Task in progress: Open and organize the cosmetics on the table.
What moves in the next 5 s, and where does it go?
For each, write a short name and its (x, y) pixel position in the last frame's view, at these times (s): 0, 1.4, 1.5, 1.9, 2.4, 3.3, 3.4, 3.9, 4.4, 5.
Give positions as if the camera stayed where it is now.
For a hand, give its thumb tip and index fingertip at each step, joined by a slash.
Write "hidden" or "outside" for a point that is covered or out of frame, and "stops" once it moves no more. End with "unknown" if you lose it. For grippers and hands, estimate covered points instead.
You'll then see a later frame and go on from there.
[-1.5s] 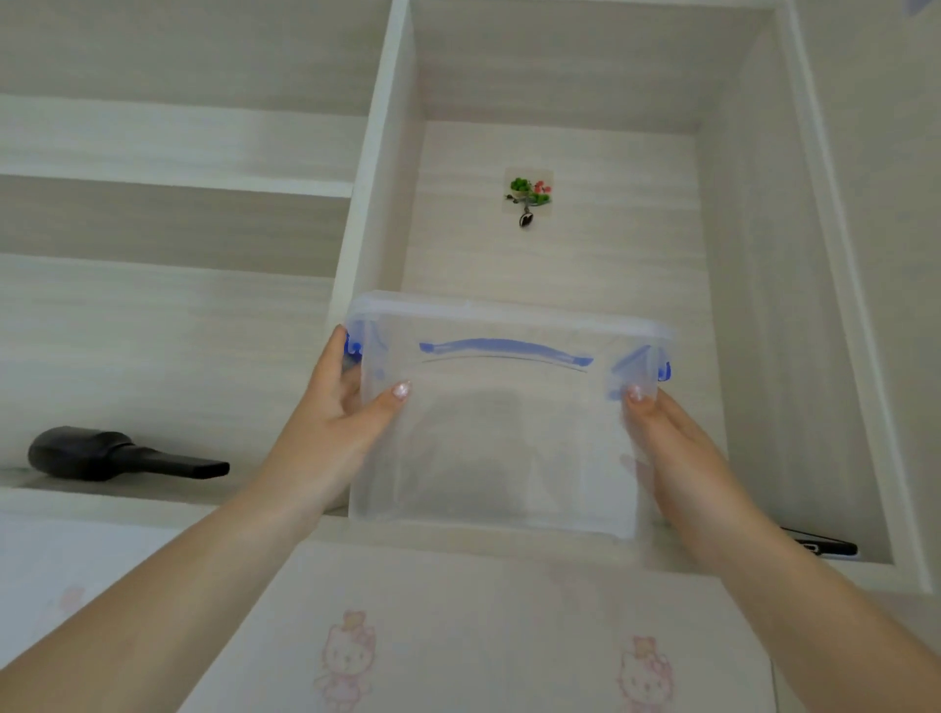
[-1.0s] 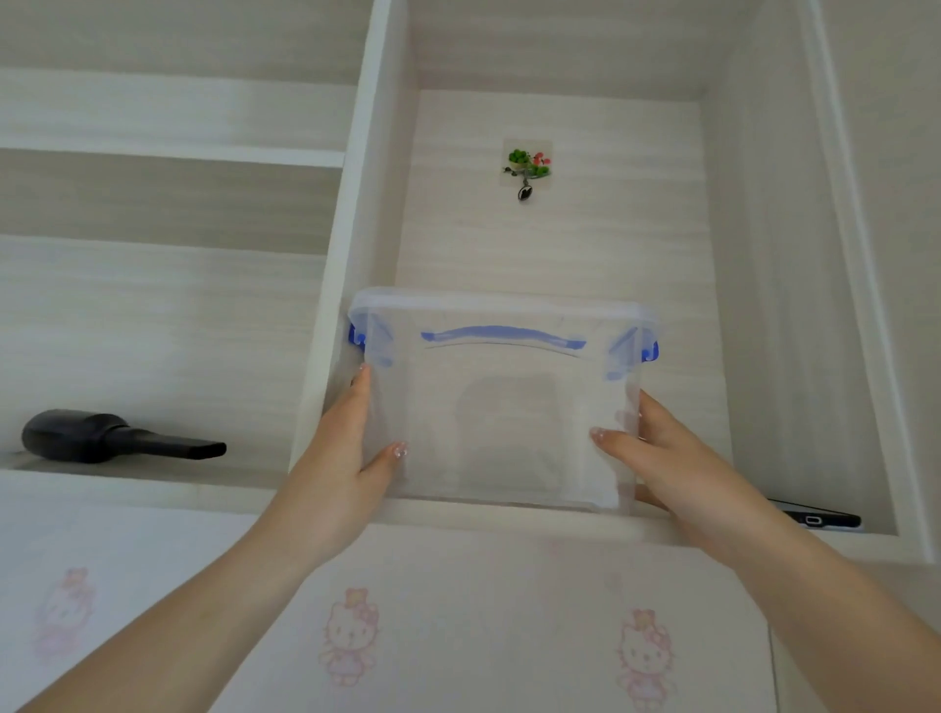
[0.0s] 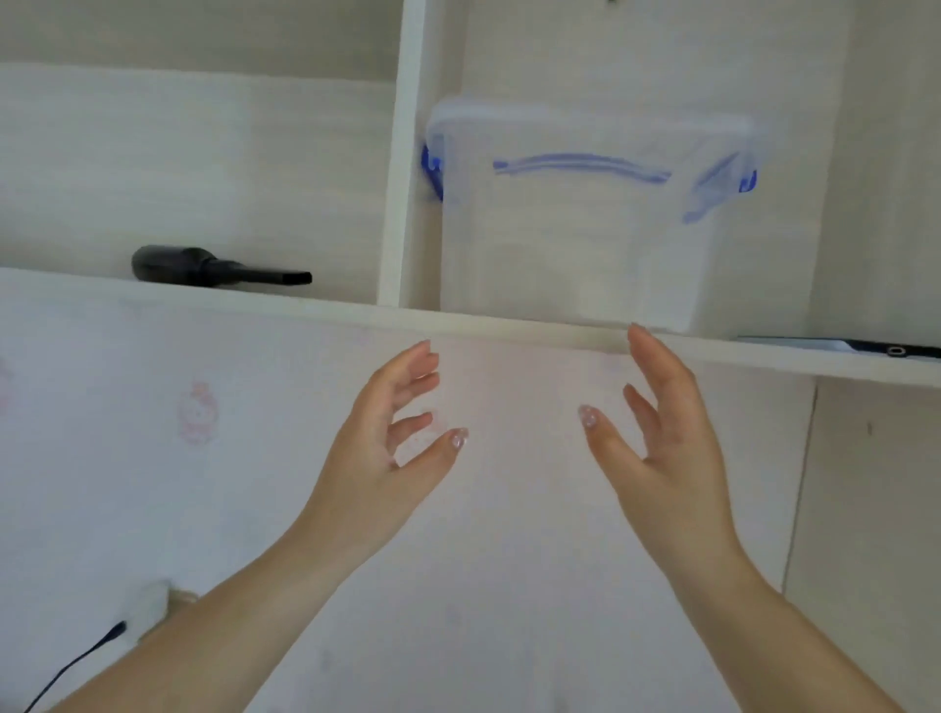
left hand: (465, 437)/(438, 348) outside outside outside outside outside outside outside outside outside
right hand: (579, 411)/(628, 328) outside outside outside outside outside outside outside outside outside

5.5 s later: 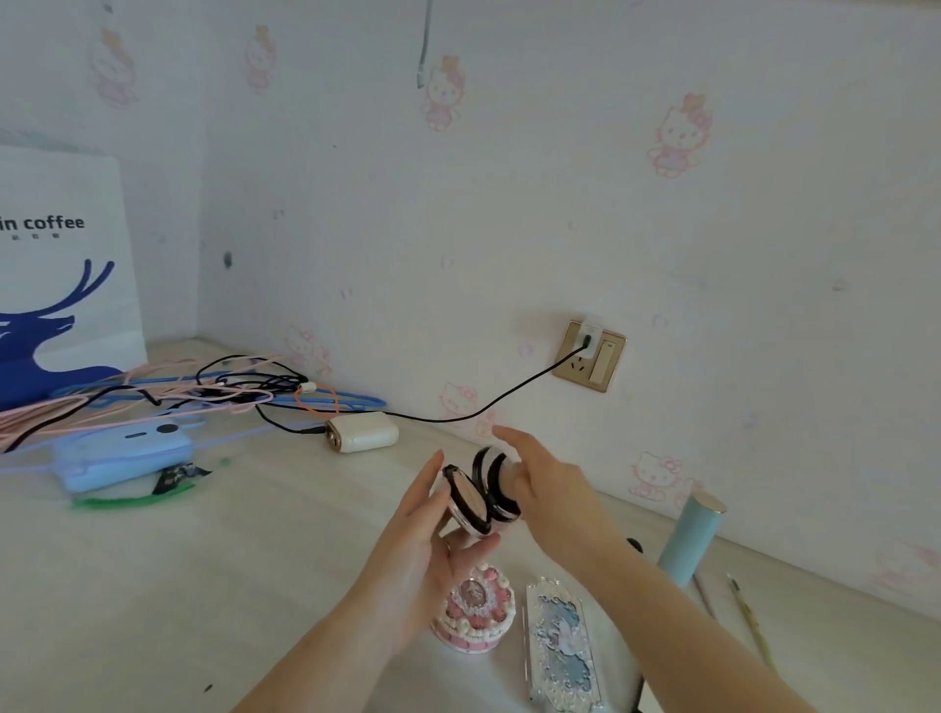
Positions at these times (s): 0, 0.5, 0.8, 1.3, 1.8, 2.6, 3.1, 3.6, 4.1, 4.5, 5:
round silver powder compact: (481, 492) (440, 489) (442, 486) (447, 497) stops
coral lip gloss bottle: (501, 506) (501, 506) (501, 506) (501, 506) (501, 506) (538, 520) (539, 546) (537, 542) (550, 548) (532, 540) (515, 525)
coral lip gloss cap with applicator: hidden hidden hidden hidden hidden hidden hidden hidden hidden (611, 532) (585, 527)
left hand: (454, 478)/(457, 448) (449, 537)/(417, 487) (446, 518)/(409, 487) (448, 522)/(411, 474) (449, 510)/(399, 455) (558, 539)/(565, 524) (568, 563)/(571, 554) (562, 558)/(560, 546) (569, 573)/(562, 553) (547, 543)/(544, 535) (523, 536)/(519, 520)
right hand: (515, 461)/(491, 424) (493, 453)/(472, 425) (471, 454)/(457, 424) (487, 454)/(465, 451) (499, 492)/(499, 441) (557, 520)/(561, 505) (568, 530)/(574, 528) (566, 522)/(591, 546) (565, 519)/(585, 565) (602, 530)/(587, 511) (560, 545)/(571, 527)

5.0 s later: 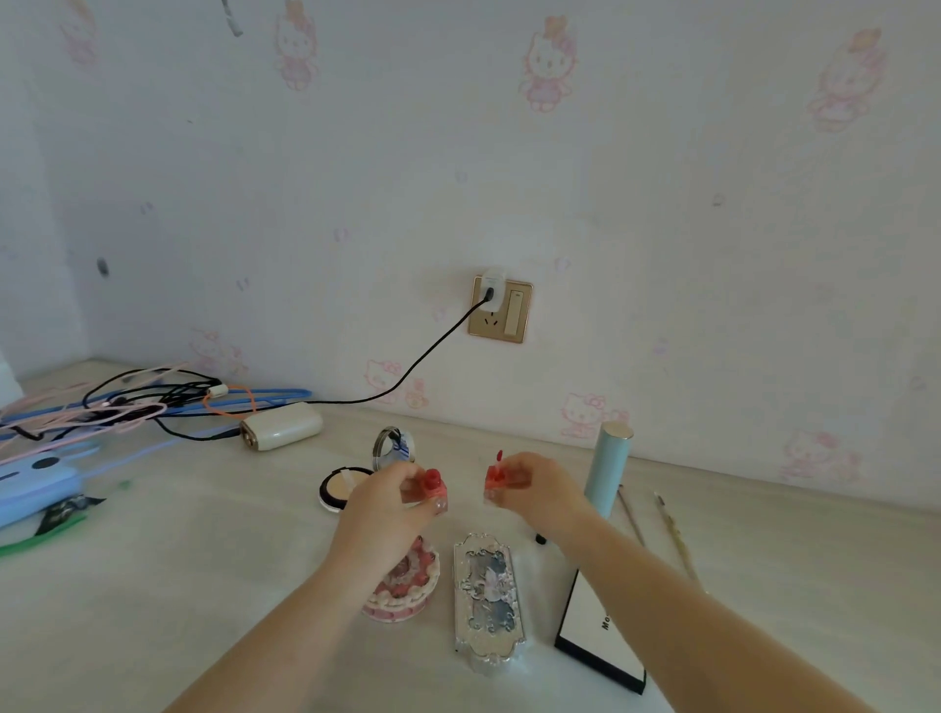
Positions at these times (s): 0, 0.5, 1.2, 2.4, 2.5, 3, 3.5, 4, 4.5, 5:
coral lip gloss cap with applicator: (496, 476) (468, 490) (463, 486) stops
pink cake-shaped compact: (404, 581) (404, 581) (404, 581) (391, 556) (383, 538) (329, 482) (323, 532) (327, 537) (317, 554) (337, 536)
left hand: (441, 497)/(436, 483) (448, 490)/(440, 480) (446, 495)/(434, 471) (405, 607)/(366, 514) (394, 578)/(368, 507) (271, 461)/(347, 444) (254, 491)/(343, 477) (274, 527)/(277, 522) (306, 610)/(254, 510) (332, 581)/(276, 495)
right hand: (482, 497)/(489, 479) (458, 501)/(467, 470) (456, 487)/(481, 442) (370, 592)/(386, 507) (361, 566)/(357, 521) (284, 515)/(322, 429) (295, 469)/(307, 437) (367, 442)/(360, 475) (349, 461)/(349, 504) (385, 467)/(372, 500)

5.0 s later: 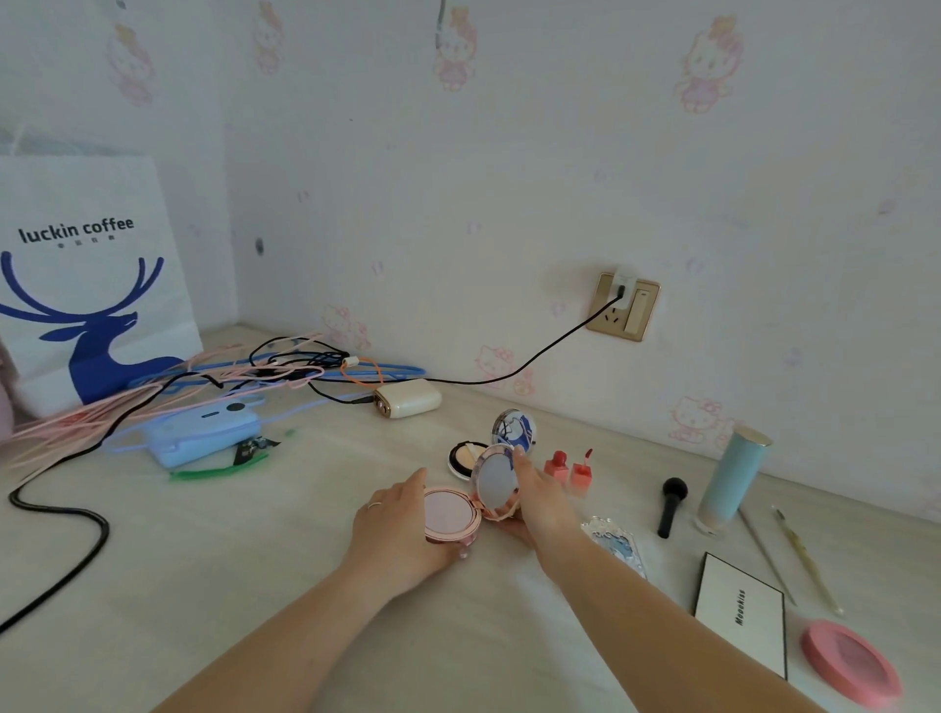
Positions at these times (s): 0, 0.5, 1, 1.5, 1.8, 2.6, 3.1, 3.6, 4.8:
ornate silver eyeshadow palette: (613, 547) (613, 547) (613, 547) (604, 563) (634, 559) (648, 520) (648, 549) (632, 573) (580, 547)
left hand: (475, 541)/(420, 459) (477, 543)/(422, 455) (564, 540)/(560, 494) (603, 624)/(594, 585) (627, 604)/(614, 501) (632, 496)/(659, 490) (604, 497)/(661, 528) (594, 536)/(597, 526) (589, 606)/(559, 532)
right hand: (520, 446)/(503, 475) (517, 456)/(506, 471) (614, 487)/(611, 461) (587, 586)/(602, 520) (609, 535)/(619, 500) (651, 537)/(632, 485) (667, 522)/(635, 543) (681, 541)/(685, 574) (626, 500)/(609, 522)

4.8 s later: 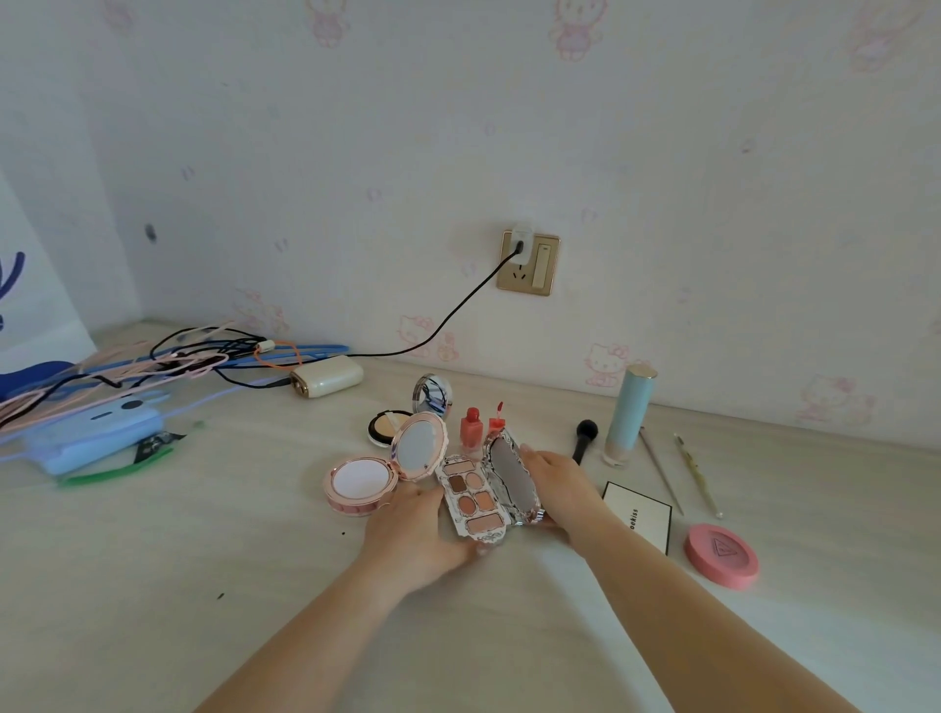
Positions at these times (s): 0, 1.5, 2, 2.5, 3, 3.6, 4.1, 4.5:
black and white rectangular contour palette: (638, 519) (637, 529) (650, 506) (643, 522) (579, 517) (484, 515) (388, 558) (381, 561)
left hand: (494, 543)/(470, 481) (680, 576)/(613, 513) (670, 512)/(618, 472) (620, 468)/(609, 470) (565, 475)/(599, 460) (395, 480)/(434, 487) (370, 647)/(354, 535) (357, 638)/(339, 539)
right hand: (529, 443)/(520, 467) (688, 476)/(682, 466) (671, 505)/(655, 488) (645, 521)/(634, 504) (581, 508)/(567, 468) (542, 460)/(519, 471) (442, 497)/(402, 502) (428, 520)/(403, 524)

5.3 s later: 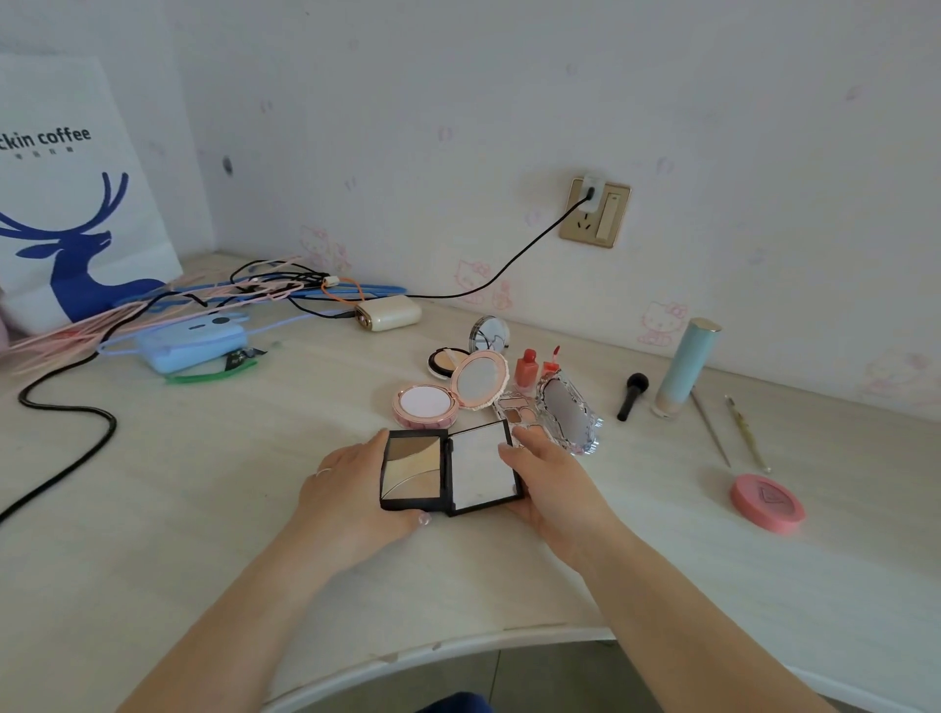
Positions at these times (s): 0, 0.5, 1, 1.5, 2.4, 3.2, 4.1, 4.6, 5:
black powder brush: (632, 395) (632, 395) (632, 395) (632, 395) (638, 395) (631, 337) (645, 540) (645, 552) (645, 552)
thin pink eyeshadow brush: (710, 428) (710, 428) (710, 428) (710, 428) (709, 429) (721, 415) (706, 461) (694, 456) (675, 487)
left hand: (428, 509)/(404, 444) (452, 512)/(429, 436) (521, 461)/(510, 403) (689, 452)/(674, 393) (630, 391)/(624, 384) (619, 344)/(615, 319) (625, 537)/(629, 520) (649, 486)/(645, 451) (601, 486)/(612, 484)
right hand: (490, 441)/(485, 428) (500, 463)/(502, 438) (574, 463)/(570, 439) (756, 459)/(761, 431) (706, 416)/(708, 394) (718, 399)/(717, 392) (708, 471)/(690, 457) (699, 454)/(701, 441) (710, 497)/(717, 484)

